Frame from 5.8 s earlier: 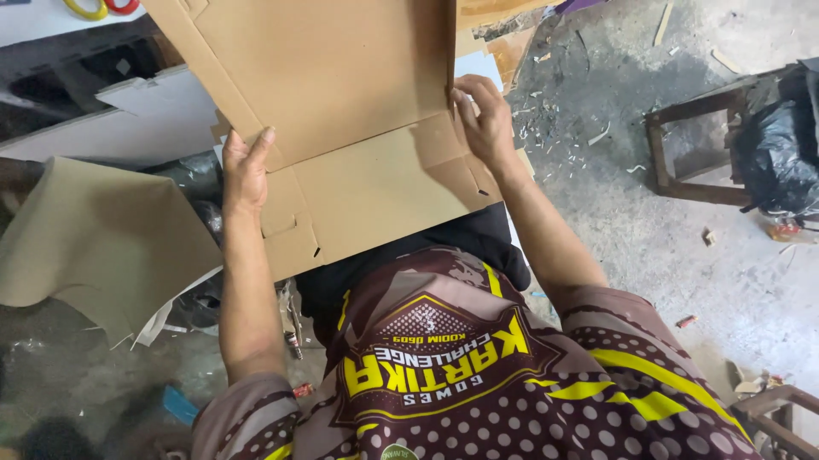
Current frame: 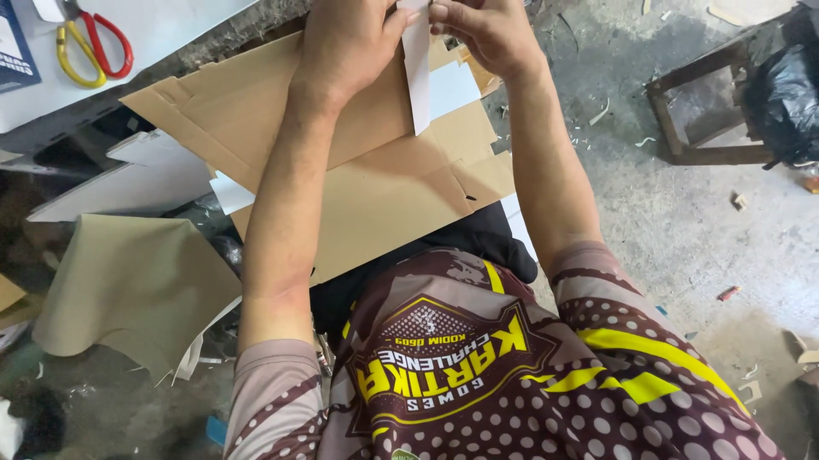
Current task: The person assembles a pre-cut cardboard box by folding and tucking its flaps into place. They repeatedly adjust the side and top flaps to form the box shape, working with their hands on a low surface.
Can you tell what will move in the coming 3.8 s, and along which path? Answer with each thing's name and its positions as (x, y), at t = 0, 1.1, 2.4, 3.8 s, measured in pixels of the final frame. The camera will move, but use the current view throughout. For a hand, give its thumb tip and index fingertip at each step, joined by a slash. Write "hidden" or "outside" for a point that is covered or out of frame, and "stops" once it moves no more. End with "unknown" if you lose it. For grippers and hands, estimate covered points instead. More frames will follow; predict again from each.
left hand: (413, 12)/(392, 11) (397, 7)/outside (409, 8)/(397, 28) (415, 30)/(381, 20)
right hand: (438, 12)/(436, 4) (421, 27)/outside (420, 2)/outside (440, 77)/(428, 56)

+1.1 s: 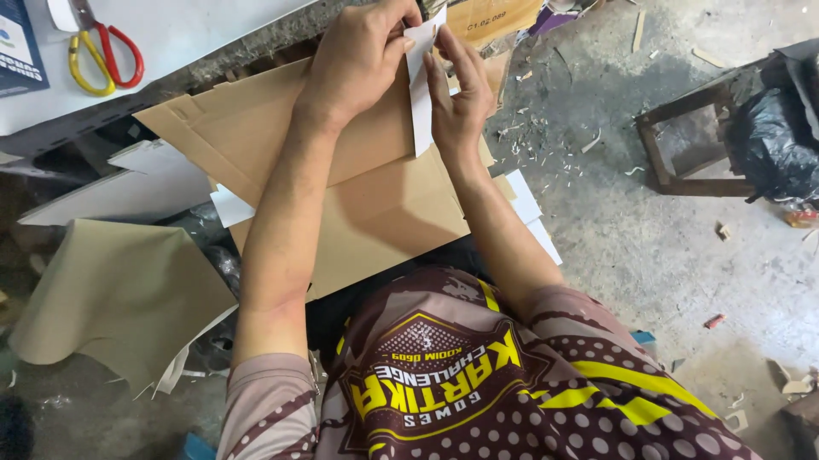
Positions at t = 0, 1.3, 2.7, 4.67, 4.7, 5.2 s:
brown and white pre-cut cardboard box: (358, 169) (354, 174) (350, 170) (352, 167) (355, 168) (327, 176)
left hand: (409, 39)/(412, 31) (421, 41)/(409, 59) (425, 61)/(394, 51) unknown
right hand: (430, 58)/(444, 30) (431, 36)/(430, 34) (445, 104)/(434, 84) (448, 96)/(451, 105) (448, 95)/(451, 101) (429, 93)/(446, 63)

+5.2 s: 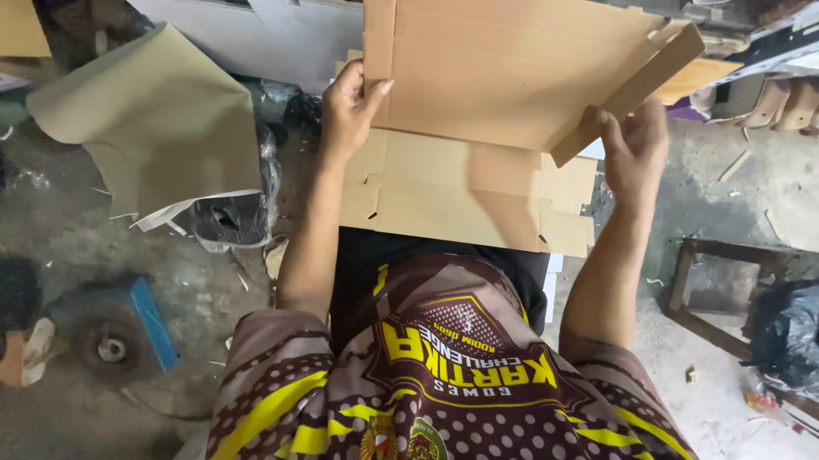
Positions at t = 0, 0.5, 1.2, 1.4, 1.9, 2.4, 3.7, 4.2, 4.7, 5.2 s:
left hand: (389, 84)/(381, 85) (388, 92)/(381, 90) (382, 102)/(390, 100) (388, 104)/(386, 95) (420, 99)/(406, 104) (408, 119)/(395, 118) (414, 64)/(397, 77) (392, 25)/(399, 6) (397, 21)/(399, 7) (393, 19)/(402, 16)
right hand: (606, 111)/(650, 94) (483, 35)/outside (483, 28)/(518, 21) (483, 31)/(512, 14) (461, 53)/(490, 9) unknown

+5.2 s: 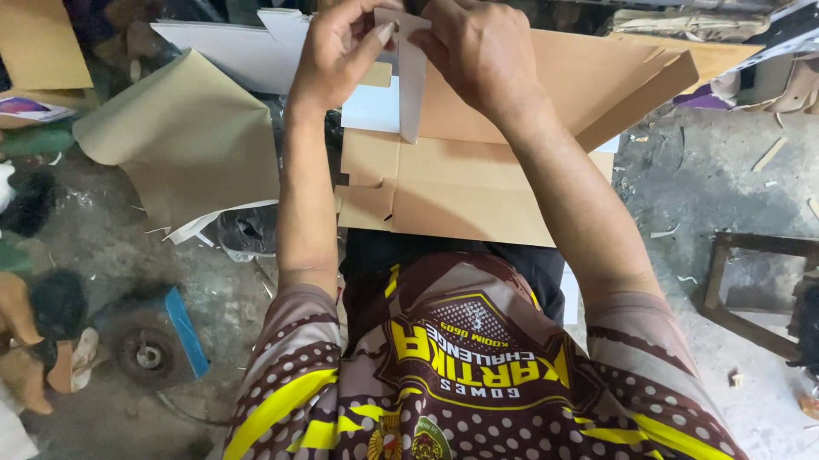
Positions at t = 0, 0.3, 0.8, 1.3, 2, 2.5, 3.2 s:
left hand: (386, 27)/(395, 24) (367, 35)/(371, 24) (401, 42)/(391, 12) (405, 41)/(408, 37) (416, 54)/outside (394, 42)/outside (398, 63)/(400, 64)
right hand: (418, 34)/(445, 28) (425, 27)/(438, 15) (417, 28)/(433, 25) (413, 33)/(430, 9) (434, 25)/outside (438, 7)/(424, 10) (468, 9)/outside

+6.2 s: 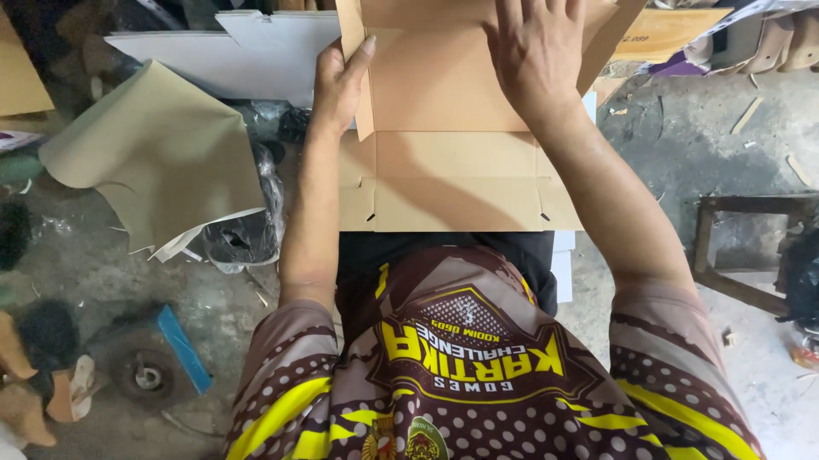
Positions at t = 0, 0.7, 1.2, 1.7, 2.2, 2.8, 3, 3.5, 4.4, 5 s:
brown and white pre-cut cardboard box: (456, 121) (455, 133) (465, 135) (474, 134) (465, 134) (469, 132) (468, 134) (465, 130) (474, 127) (471, 125)
left hand: (371, 41)/(374, 54) (313, 26)/outside (479, 60)/(453, 53) (476, 72)/(448, 66) (468, 55)/(433, 41) (473, 65)/(435, 52) (471, 67)/(431, 52) (525, 56)/(491, 62) (447, 137)/(462, 20) (383, 55)/outside

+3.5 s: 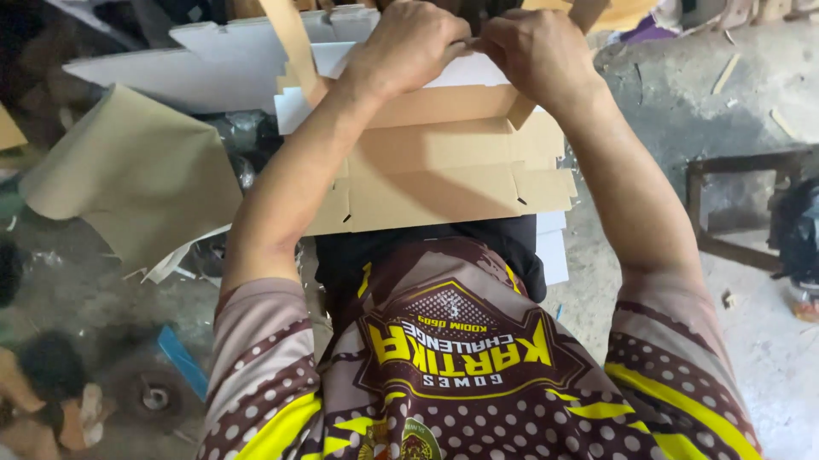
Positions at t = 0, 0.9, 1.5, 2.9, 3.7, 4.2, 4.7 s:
left hand: (478, 44)/(446, 54) (410, 134)/(408, 15) (310, 65)/outside (328, 6)/outside (332, 23)/(329, 12) (340, 25)/(333, 0) outside
right hand: (475, 43)/(502, 46) (472, 68)/(475, 19) (477, 22)/(471, 18) outside (450, 19)/(441, 5) (448, 48)/(460, 32) (431, 26)/(455, 21)

